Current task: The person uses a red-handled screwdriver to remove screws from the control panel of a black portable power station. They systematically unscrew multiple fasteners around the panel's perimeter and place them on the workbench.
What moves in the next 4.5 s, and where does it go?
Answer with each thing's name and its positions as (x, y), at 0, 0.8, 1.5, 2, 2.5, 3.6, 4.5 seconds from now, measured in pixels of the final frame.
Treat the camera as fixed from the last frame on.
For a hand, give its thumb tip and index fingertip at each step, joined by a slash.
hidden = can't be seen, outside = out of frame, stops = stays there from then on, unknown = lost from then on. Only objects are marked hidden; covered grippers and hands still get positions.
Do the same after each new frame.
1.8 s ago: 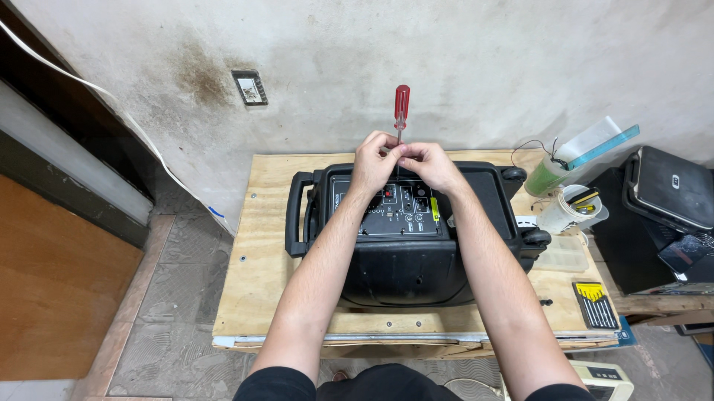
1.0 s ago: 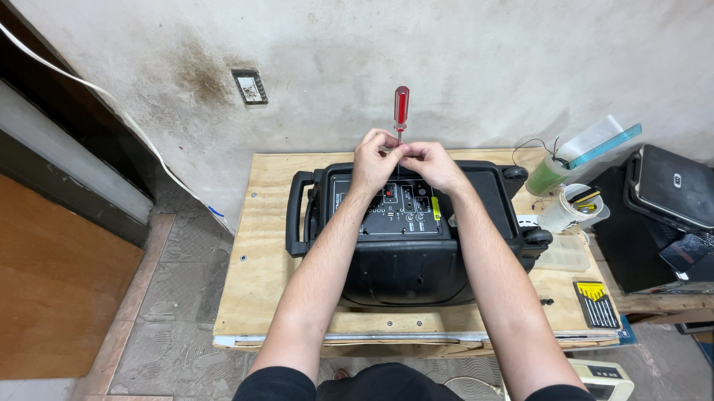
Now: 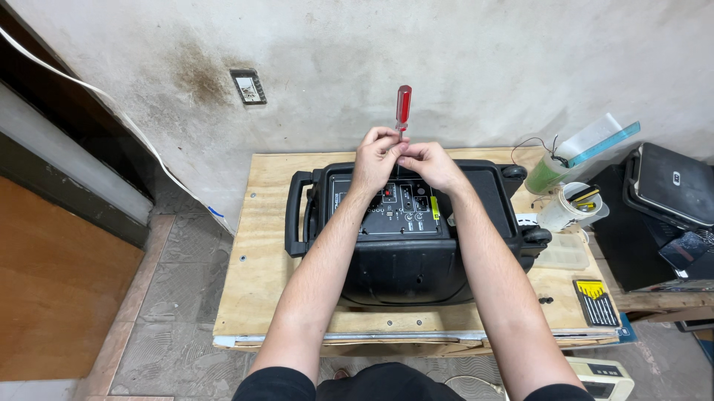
red-handled screwdriver: (402, 124) (403, 123) (401, 127) (402, 124) (399, 125) (389, 129) (365, 112)
left hand: (406, 143)/(407, 140) (406, 145)/(405, 141) (408, 149)/(400, 149) (402, 142)/(404, 142) (403, 144)/(400, 145) (402, 146)/(402, 143) (373, 136)/(372, 131)
right hand: (393, 160)/(388, 154) (394, 165)/(399, 155) (394, 162)/(390, 158) (394, 156)/(388, 150) (393, 163)/(396, 150) (386, 159)/(385, 151) (363, 154)/(359, 154)

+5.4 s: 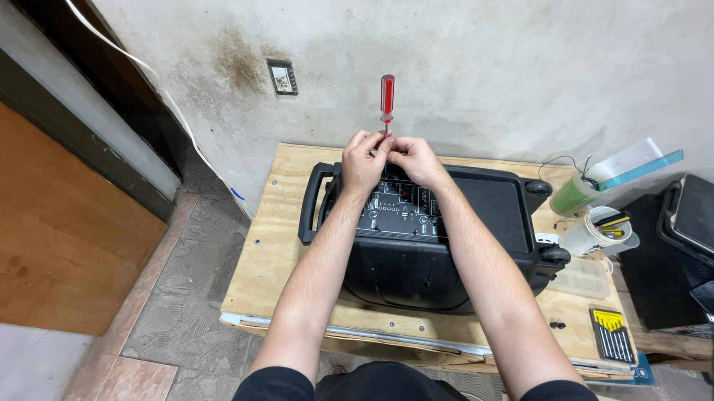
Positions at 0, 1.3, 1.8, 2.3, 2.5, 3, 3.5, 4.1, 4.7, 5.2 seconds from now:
red-handled screwdriver: (387, 117) (383, 120) (388, 127) (391, 126) (390, 124) (392, 123) (393, 125) (388, 128) (389, 129) (395, 132)
right hand: (382, 154)/(378, 154) (383, 156)/(375, 148) (383, 163)/(381, 154) (380, 166)/(385, 158) (380, 161)/(375, 156) (380, 163)/(374, 156) (382, 167)/(384, 157) (377, 169)/(376, 161) (380, 168)/(375, 162) (383, 159)/(387, 164)

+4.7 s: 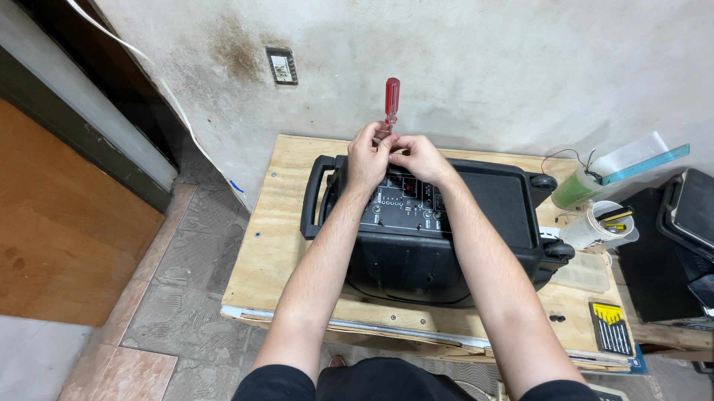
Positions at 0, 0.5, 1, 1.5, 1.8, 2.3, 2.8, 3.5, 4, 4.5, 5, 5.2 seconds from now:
red-handled screwdriver: (392, 118) (398, 121) (395, 109) (362, 94) (368, 96) (366, 99) (363, 103) (355, 100) (362, 101) (361, 107) (358, 112) (366, 107)
left hand: (399, 134)/(391, 126) (401, 137)/(396, 129) (395, 131)/(394, 117) (361, 121)/(357, 109) (366, 123)/(362, 110) (366, 126)/(361, 114) (364, 128)/(359, 114) (360, 124)/(353, 113) (366, 123)/(365, 111) (367, 124)/(364, 117) (365, 125)/(362, 120) (368, 126)/(369, 112)
right hand: (382, 158)/(377, 152) (385, 148)/(389, 154) (381, 150)/(379, 147) (350, 134)/(348, 139) (356, 134)/(356, 140) (355, 136)/(353, 140) (352, 145)/(355, 146) (361, 159)/(358, 152) (357, 144)/(351, 138) stops

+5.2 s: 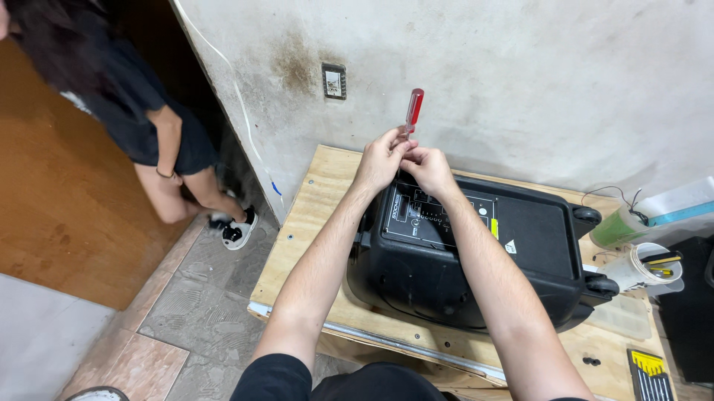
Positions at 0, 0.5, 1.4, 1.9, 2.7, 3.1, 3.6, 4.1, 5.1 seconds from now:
red-handled screwdriver: (409, 127) (402, 127) (402, 132) (413, 138) (459, 117) (495, 156) (496, 167) (497, 173) (451, 175)
left hand: (411, 145)/(413, 132) (401, 141)/(405, 135) (404, 145)/(402, 137) (408, 153)/(406, 147) (417, 220)/(422, 216) (425, 246)/(436, 253) (415, 224)/(423, 226) (419, 237)/(420, 233) (416, 241)/(417, 235)
right hand: (396, 162)/(394, 158) (395, 161)/(387, 155) (390, 168)/(393, 161) (399, 160)/(404, 163) (424, 148)/(423, 146) (451, 176)/(448, 176) (451, 185)/(447, 189) (455, 192)/(447, 196) (428, 206)/(424, 212)

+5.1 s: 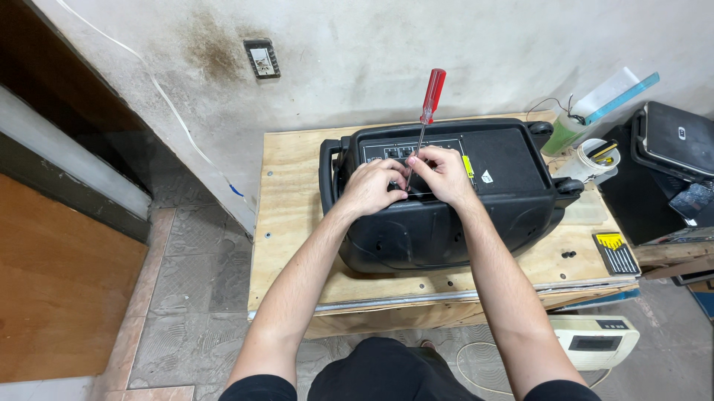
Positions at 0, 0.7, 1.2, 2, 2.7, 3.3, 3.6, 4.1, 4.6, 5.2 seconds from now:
red-handled screwdriver: (425, 120) (420, 125) (424, 129) (415, 123) (428, 116) (441, 124) (439, 127) (430, 130) (429, 132) (421, 134)

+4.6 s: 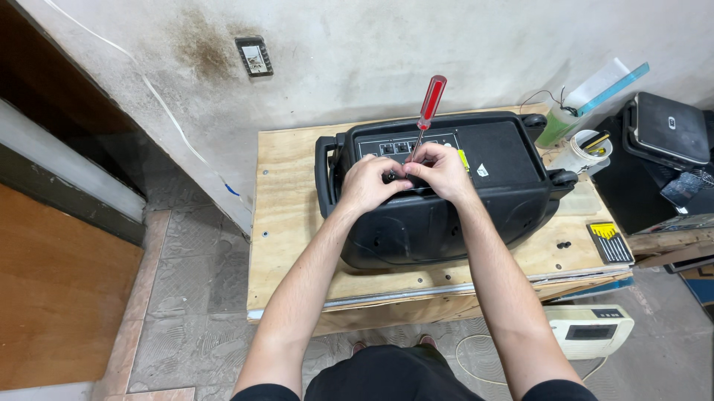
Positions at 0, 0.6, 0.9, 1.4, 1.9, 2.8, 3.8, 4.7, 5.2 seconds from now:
red-handled screwdriver: (423, 127) (415, 129) (410, 128) (411, 139) (418, 135) (415, 139) (411, 136) (412, 138) (409, 142)
left hand: (408, 186)/(403, 177) (412, 183)/(405, 175) (408, 179)/(403, 180) (409, 178)/(405, 177) (411, 179)/(405, 180) (411, 177)/(404, 184) (409, 177)/(405, 191) stops
right hand: (402, 167)/(411, 164) (407, 161)/(403, 152) (413, 153)/(405, 138) (400, 156)/(407, 149) (421, 117)/(415, 91) (424, 112)/(406, 101) (419, 106)/(411, 94) (419, 113)/(410, 100) (413, 123)/(412, 113)

